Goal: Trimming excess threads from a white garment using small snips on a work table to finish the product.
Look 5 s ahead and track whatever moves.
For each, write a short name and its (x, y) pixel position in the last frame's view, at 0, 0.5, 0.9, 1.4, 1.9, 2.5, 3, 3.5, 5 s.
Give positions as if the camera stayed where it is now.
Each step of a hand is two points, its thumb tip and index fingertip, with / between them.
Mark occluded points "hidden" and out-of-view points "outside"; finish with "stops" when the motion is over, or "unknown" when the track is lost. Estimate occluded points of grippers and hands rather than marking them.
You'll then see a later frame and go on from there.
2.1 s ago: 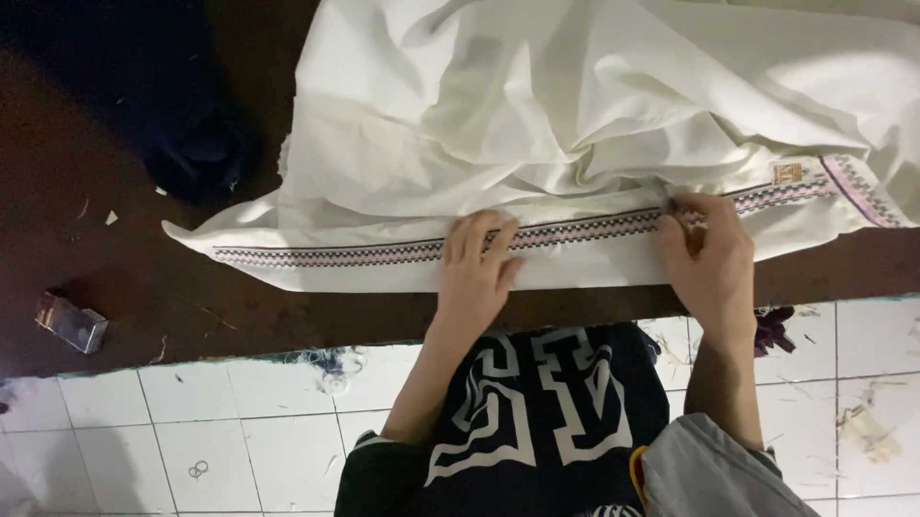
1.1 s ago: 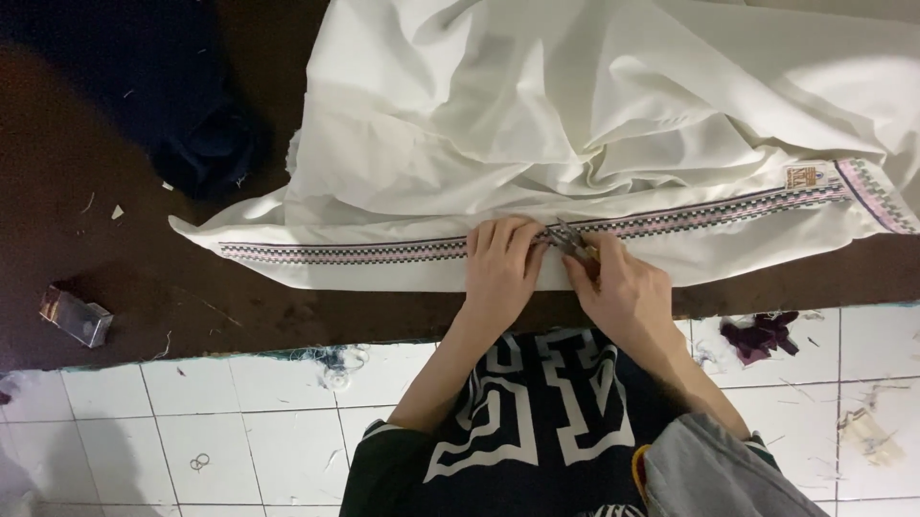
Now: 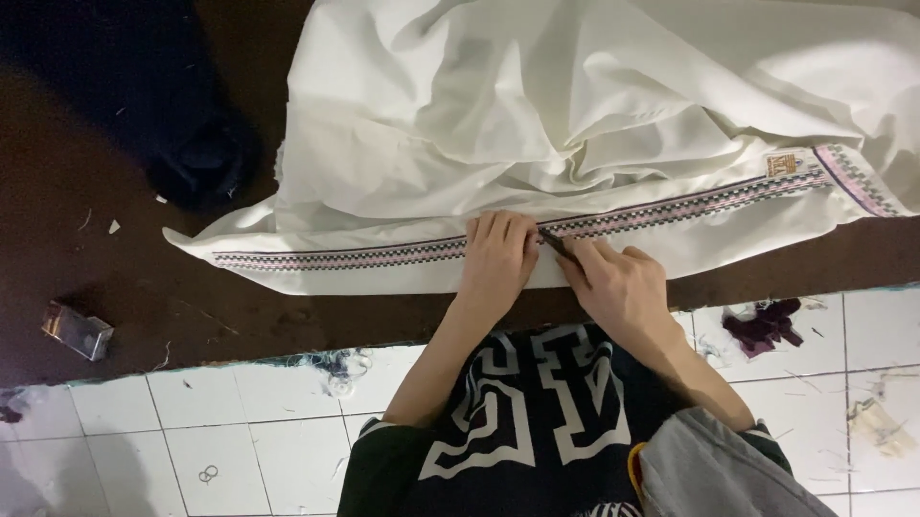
white garment with patterned trim: (568, 144) (569, 145) (568, 148) (563, 147) (566, 150) (566, 150) (566, 150) (565, 148) (531, 157)
small thread snips: (561, 247) (555, 250) (550, 250) (598, 225) (594, 224) (589, 224) (554, 245) (601, 213) (452, 257)
left hand: (533, 237)/(533, 235) (530, 235)/(532, 234) (525, 231)/(528, 233) (568, 275)/(564, 276) (517, 222)/(516, 226) (493, 224)/(497, 231) (516, 227)/(514, 228) (609, 333)/(596, 315) (429, 262)/(393, 226)
right hand: (563, 261)/(568, 247) (558, 262)/(565, 253) (550, 259)/(560, 252) (586, 238)/(601, 212) (584, 234)/(594, 211) (581, 237)/(593, 212) (555, 255)/(558, 235) (584, 230)/(601, 203) (454, 272)/(466, 252)

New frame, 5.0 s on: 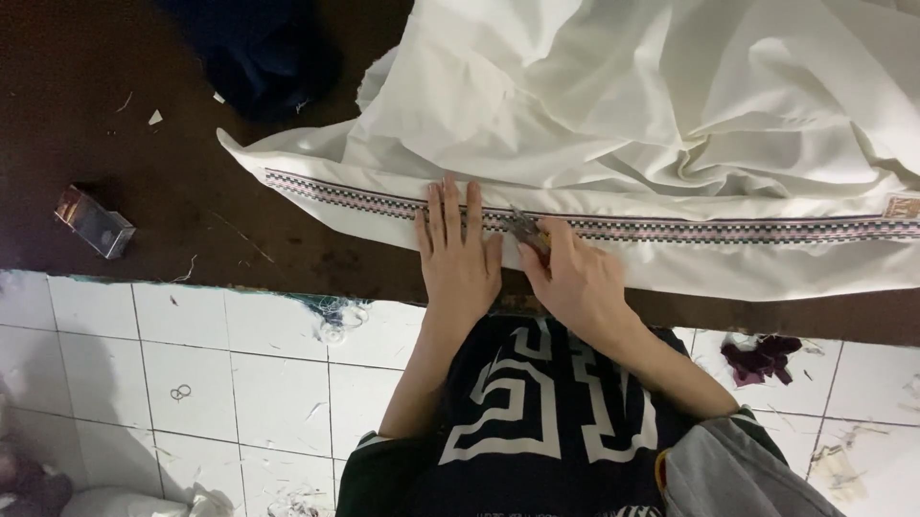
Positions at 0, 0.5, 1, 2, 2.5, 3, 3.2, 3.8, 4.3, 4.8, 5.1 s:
small thread snips: (528, 230) (521, 227) (522, 228) (524, 234) (524, 233) (548, 231) (537, 232) (535, 233) (547, 231) (531, 235) (529, 237)
left hand: (501, 231)/(475, 184) (501, 233)/(475, 185) (502, 232)/(473, 185) (494, 217)/(493, 217) (492, 219)/(490, 222) (518, 290)/(495, 303) (489, 252)/(501, 236) (493, 248)/(500, 228) (492, 238)/(499, 221) (497, 218)/(500, 213) (497, 220)/(501, 217)
right hand: (527, 246)/(543, 228) (523, 243)/(538, 237) (523, 242)/(542, 229) (525, 242)/(547, 249) (523, 243)/(548, 249) (540, 249)/(560, 231) (535, 253)/(554, 229) (534, 254)/(550, 232) (540, 243)/(564, 232) (535, 253)/(548, 239) (532, 250)/(545, 245)

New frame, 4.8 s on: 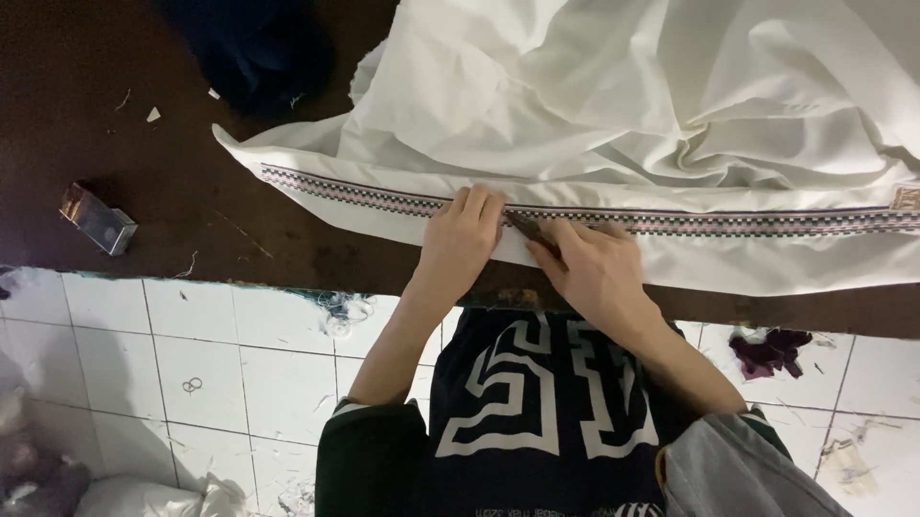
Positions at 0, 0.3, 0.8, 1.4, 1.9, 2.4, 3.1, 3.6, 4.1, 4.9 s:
white garment with patterned trim: (647, 138) (650, 137) (675, 129) (697, 123) (704, 130) (700, 129) (694, 129) (696, 130) (696, 118) (709, 99)
small thread snips: (528, 227) (526, 229) (686, 217) (801, 249) (721, 244) (711, 242) (719, 248) (712, 254) (748, 248) (718, 232)
left hand: (494, 210)/(497, 205) (494, 212)/(498, 209) (496, 222)/(481, 175) (614, 247)/(626, 222) (680, 224)/(690, 216) (687, 226)/(693, 213) (690, 223)/(693, 223) (689, 215)/(694, 220) (752, 361)/(722, 350) (673, 240)/(686, 215)
right hand: (532, 245)/(546, 231) (528, 243)/(542, 237) (678, 221)/(683, 199) (775, 260)/(807, 233) (705, 263)/(746, 255) (695, 257)/(734, 253) (704, 258)/(736, 252) (698, 260)/(728, 260) (725, 264)/(764, 251) (709, 251)/(733, 253)

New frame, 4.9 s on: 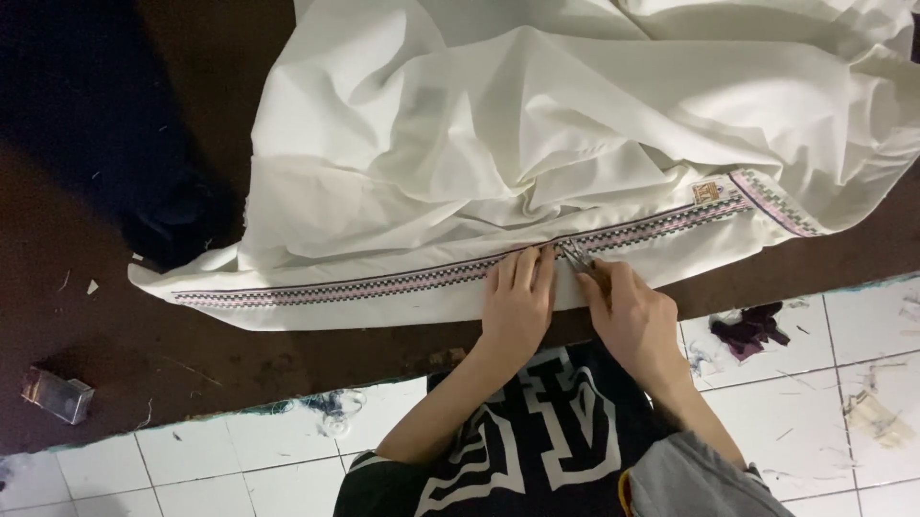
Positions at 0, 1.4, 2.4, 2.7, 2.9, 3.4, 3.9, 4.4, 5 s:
small thread snips: (581, 260) (589, 268) (614, 267) (609, 265) (604, 262) (604, 265) (605, 264) (597, 266) (612, 268)
left hand: (551, 275)/(551, 253) (552, 243)/(554, 248) (567, 269)/(569, 249) (574, 267)/(569, 250) (573, 266)/(570, 250) (578, 273)/(571, 249) (577, 279)/(569, 249) (575, 278)/(571, 248) (578, 276)/(578, 249)
right hand: (579, 277)/(599, 273) (584, 282)/(599, 262) (604, 281)/(631, 263) (598, 282)/(626, 266) (598, 279)/(622, 267) (596, 280)/(624, 267) (600, 279)/(618, 277) (594, 281)/(612, 278) (604, 281)/(627, 277)

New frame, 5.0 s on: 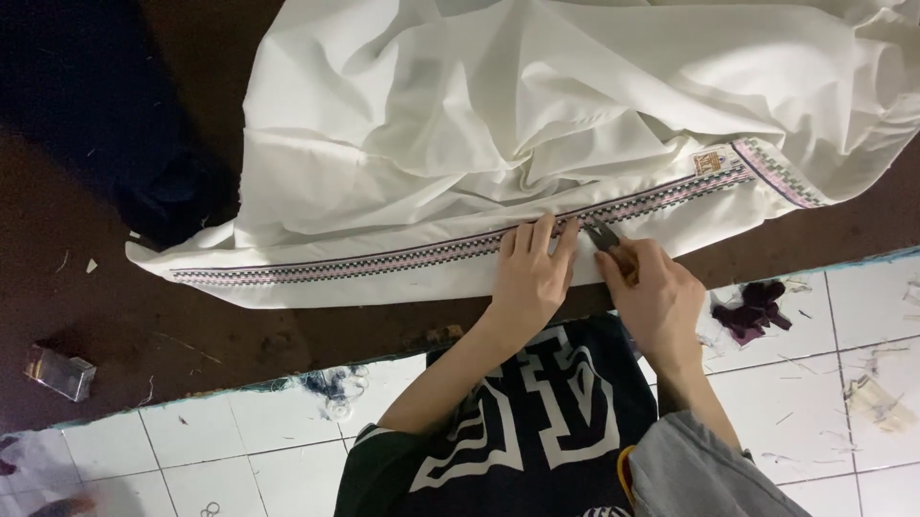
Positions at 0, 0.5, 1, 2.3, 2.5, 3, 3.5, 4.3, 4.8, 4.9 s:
white garment with patterned trim: (529, 141) (528, 142) (529, 144) (529, 145) (529, 147) (530, 144) (530, 146) (548, 138) (542, 138) (534, 138)
small thread snips: (608, 241) (624, 235) (623, 230) (607, 238) (605, 245) (667, 216) (652, 205) (659, 213) (706, 195) (697, 199)
left hand: (573, 250)/(573, 222) (568, 243)/(572, 224) (584, 217)/(587, 215) (572, 218)/(574, 217) (577, 220)/(573, 217) (639, 337)/(615, 340) (551, 245)/(531, 218) (511, 240)/(509, 244) (569, 283)/(557, 212) (544, 288)/(535, 216)
right hand: (600, 255)/(623, 251) (620, 247)/(629, 247) (614, 245)/(642, 231) (601, 246)/(617, 244) (596, 253)/(616, 247) (647, 229)/(674, 218) (642, 215)/(668, 201) (644, 223)/(665, 207) (695, 207)/(733, 175) (686, 221)/(711, 184)

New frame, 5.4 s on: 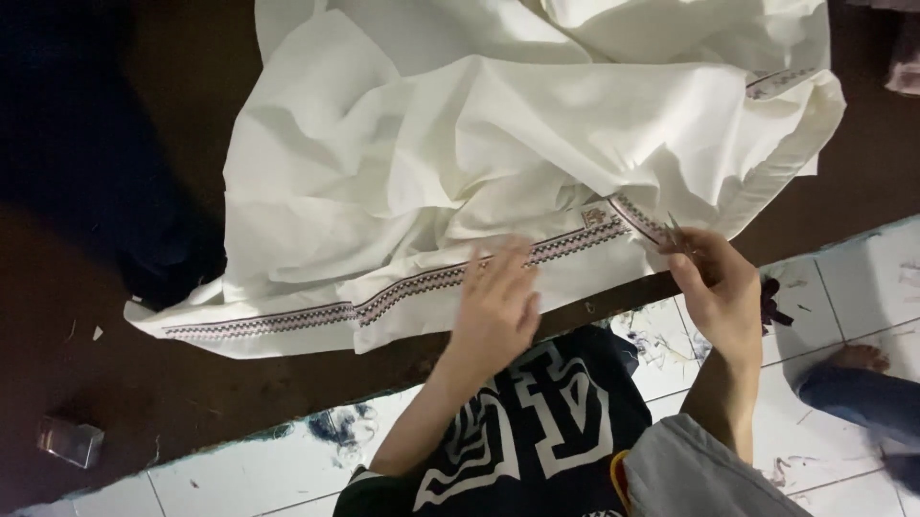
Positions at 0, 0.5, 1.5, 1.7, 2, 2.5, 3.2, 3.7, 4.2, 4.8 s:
small thread snips: (681, 243) (685, 253) (602, 289) (597, 285) (611, 315) (606, 286) (610, 290) (609, 292) (601, 290) (591, 279)
left hand: (538, 297)/(545, 272) (601, 264)/(608, 231) (591, 272)/(573, 293) (578, 269)/(558, 297) (548, 251)/(557, 260) (555, 257)/(554, 274) (564, 257)/(569, 280) (563, 254)/(560, 300) (563, 253)/(553, 303) (566, 264)/(558, 306)
right hand: (673, 252)/(671, 235) (648, 249)/(662, 211) (608, 291)/(600, 270) (599, 292)/(603, 276) (594, 325)/(597, 304) (605, 301)/(612, 281) (596, 301)/(617, 280) (593, 301)/(615, 277) (581, 298)/(605, 280) (604, 292)/(586, 283)

